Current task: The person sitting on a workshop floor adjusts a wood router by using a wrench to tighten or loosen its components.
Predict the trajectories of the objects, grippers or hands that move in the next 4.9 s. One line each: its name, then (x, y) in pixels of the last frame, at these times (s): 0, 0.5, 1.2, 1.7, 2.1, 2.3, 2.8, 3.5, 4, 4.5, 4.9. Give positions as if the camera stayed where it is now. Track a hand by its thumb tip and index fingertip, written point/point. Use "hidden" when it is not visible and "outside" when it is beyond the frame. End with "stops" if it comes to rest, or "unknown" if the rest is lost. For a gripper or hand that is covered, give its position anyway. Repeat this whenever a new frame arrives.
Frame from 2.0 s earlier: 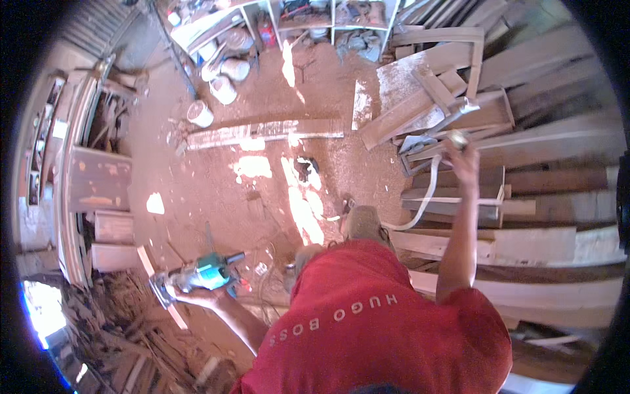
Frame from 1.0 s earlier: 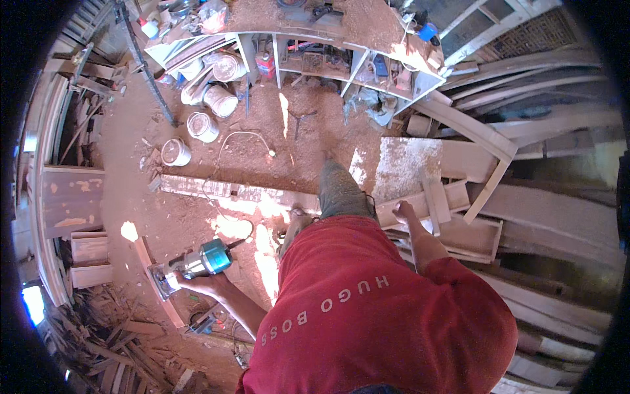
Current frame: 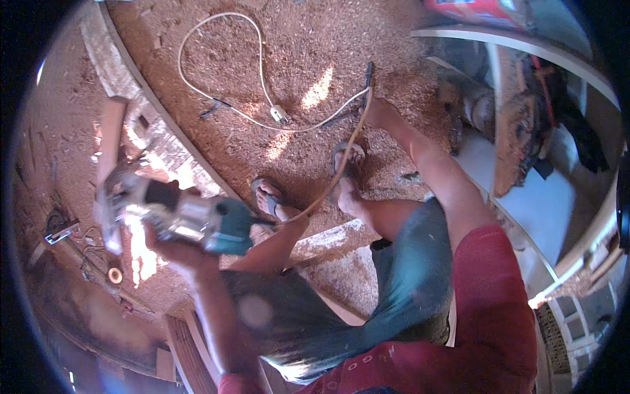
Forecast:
teal and silver trim router motor: (202, 221) (148, 201) (182, 223) (188, 230) (190, 239) (186, 240) (182, 220) (187, 226) (181, 229) (182, 235) (182, 238)
router base with wooden guide fence: (113, 192) (76, 213) (76, 227) (100, 212) (108, 216) (110, 217) (96, 198) (97, 206) (93, 217) (97, 221) (98, 224)
black Y-shaped socket wrench: (364, 103) (394, 87) (306, 106) (303, 130) (297, 133) (291, 139) (279, 153) (305, 173) (294, 175) (292, 171) (288, 157)
left hand: (139, 223)/(155, 193) (96, 227)/(92, 183) (118, 250)/(122, 194) (163, 240)/(133, 192) (180, 240)/(135, 199) (180, 242)/(134, 202) (149, 229)/(137, 184) (127, 237)/(149, 183) (145, 257)/(128, 191) (157, 254)/(138, 197) (155, 256)/(135, 201)
right hand: (359, 109)/(362, 99) (388, 76)/(396, 68) (267, 121)/(263, 78) (268, 146)/(277, 107) (265, 146)/(272, 119) (261, 150)/(269, 125) (245, 173)/(272, 128) (295, 204)/(319, 158) (269, 194)/(279, 153) (263, 183)/(274, 154) (262, 162)/(265, 145)

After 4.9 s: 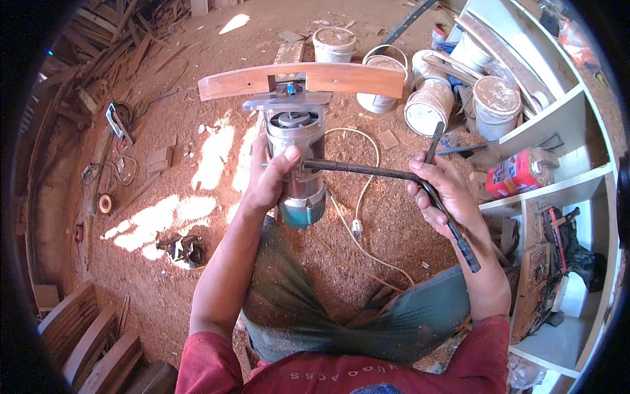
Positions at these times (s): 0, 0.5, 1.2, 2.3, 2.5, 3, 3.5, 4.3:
router base with wooden guide fence: (292, 95) (291, 95) (295, 109) (282, 89) (284, 90) (300, 93) (302, 95) (311, 100)
black Y-shaped socket wrench: (420, 178) (414, 180) (405, 188) (404, 183) (407, 182) (416, 178) (414, 178) (429, 169)
left hand: (291, 150)/(300, 130) (294, 152)/(297, 126) (303, 171)/(292, 125) (280, 125)/(298, 131) (282, 129)/(297, 131) (300, 136)/(302, 128) (304, 138)/(307, 131) (306, 128)/(315, 140)
right hand: (417, 161)/(417, 161) (413, 163)/(410, 169) (405, 168)/(395, 191) (401, 180)/(393, 171) (407, 178)/(394, 172) (415, 169)/(401, 171) (415, 168)/(399, 172) (413, 179)/(402, 171)

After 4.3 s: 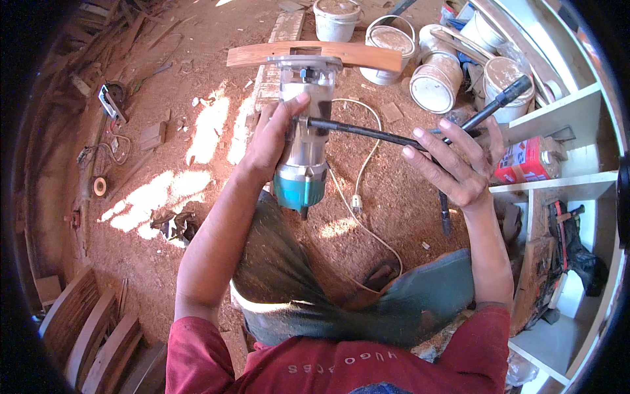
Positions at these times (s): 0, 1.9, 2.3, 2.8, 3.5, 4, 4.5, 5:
teal and silver trim router motor: (303, 158) (363, 220) (363, 217) (444, 178) (453, 199) (360, 222) (356, 227) (356, 227)
router base with wooden guide fence: (307, 65) (194, 158) (207, 186) (235, 192) stops
white power cord with plug: (357, 187) (357, 187) (357, 187) (356, 196) (314, 122) (337, 150) stops
black Y-shaped socket wrench: (439, 148) (423, 198) stops
left hand: (302, 97)/(312, 110) (197, 152)/(187, 154) (204, 189)/(188, 195) (345, 219)/(359, 210) (226, 83)/(240, 65) (323, 240)/(325, 205) (301, 220)/(313, 193) (333, 131)/(345, 128)
right hand: (422, 158)/(410, 148) (355, 233)/(348, 227) (349, 231)/(348, 218) (459, 173)/(434, 155) (454, 196)/(442, 185) (342, 222)/(331, 219) (385, 221)/(383, 222) (549, 289)/(554, 288)

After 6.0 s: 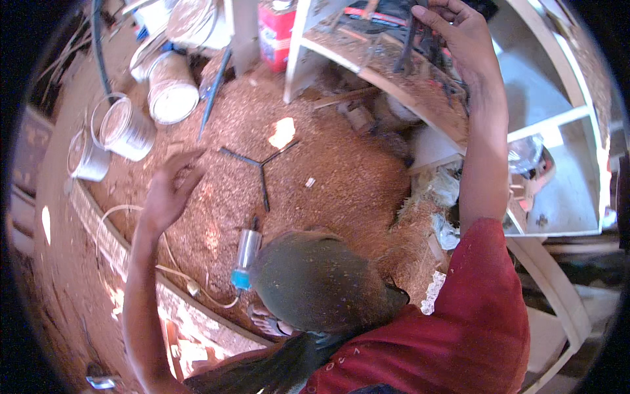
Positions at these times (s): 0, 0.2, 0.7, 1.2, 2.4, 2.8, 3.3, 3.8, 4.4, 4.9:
steel open-ended spanner: (408, 41) (291, 105) (202, 170) (191, 204) (247, 225) (249, 223) (250, 214) (274, 206) (273, 213) (271, 214)
steel open-ended spanner: (425, 39) (292, 86) (237, 148) (252, 201) (265, 233) (273, 234) stops
left hand: (202, 174)/(201, 152) (258, 135)/(267, 121) (198, 170)/(212, 161) (206, 203)/(206, 211) (265, 236)/(248, 228) (266, 237)/(249, 225) (253, 226)/(247, 215) (260, 229)/(244, 224) (266, 225)/(255, 227) (267, 226)/(248, 225)
right hand: (419, 17)/(422, 10) (286, 76)/(284, 65) (239, 140)/(240, 136) (262, 198)/(261, 194) (272, 237)/(268, 231) (282, 237)/(279, 233) (263, 218)/(254, 205) (276, 207)/(283, 204) (273, 216)/(280, 211) (269, 217)/(277, 212)

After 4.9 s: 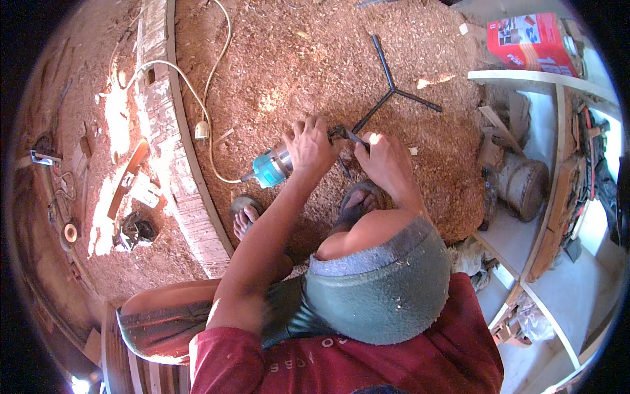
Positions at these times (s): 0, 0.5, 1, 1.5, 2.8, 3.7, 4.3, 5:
teal and silver trim router motor: (287, 159) (286, 160) (285, 161) (283, 161) (291, 151) (273, 168) (268, 168) (266, 168)
steel open-ended spanner: (360, 142) (348, 149) (351, 154) (349, 151) (345, 150) hidden hidden hidden
left hand: (339, 143)/(321, 123) (334, 155)/(313, 122) (334, 154)/(316, 121) (336, 154)/(317, 120) (316, 164)/(309, 127) (298, 163)/(304, 147) (297, 162)/(303, 145) (298, 168)/(302, 150)
right hand: (358, 144)/(366, 145) (349, 153)/(357, 153) (350, 154)/(357, 157) (349, 151)/(357, 161) (337, 154)/(348, 162) (361, 178)/(370, 184) (364, 177)/(373, 180) (360, 173)/(368, 172)

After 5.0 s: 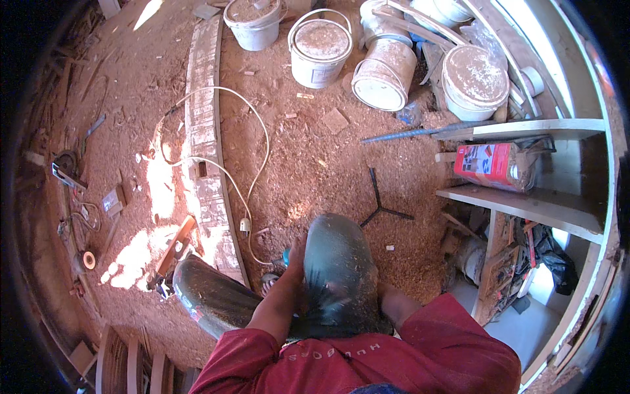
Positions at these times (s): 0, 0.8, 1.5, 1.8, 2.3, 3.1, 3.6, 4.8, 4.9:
teal and silver trim router motor: (289, 256) (292, 255) (308, 249) stops
steel open-ended spanner: hidden hidden (342, 246) (342, 245) (344, 242) (346, 244) (345, 246) (347, 249) (353, 252)
left hand: (309, 254)/(313, 241) (312, 253)/(314, 240) (325, 255)/(321, 232) (337, 249)/(328, 227) (339, 247)/(330, 223) (338, 247)/(330, 226) stops
right hand: (353, 263)/(359, 261) (354, 265)/(360, 259) (339, 247)/(346, 235) (340, 246)/(345, 234) (342, 248)/(345, 239) (346, 247)/(351, 246) (346, 254)/(350, 250) (350, 259)/(353, 249) (354, 259)/(358, 250)

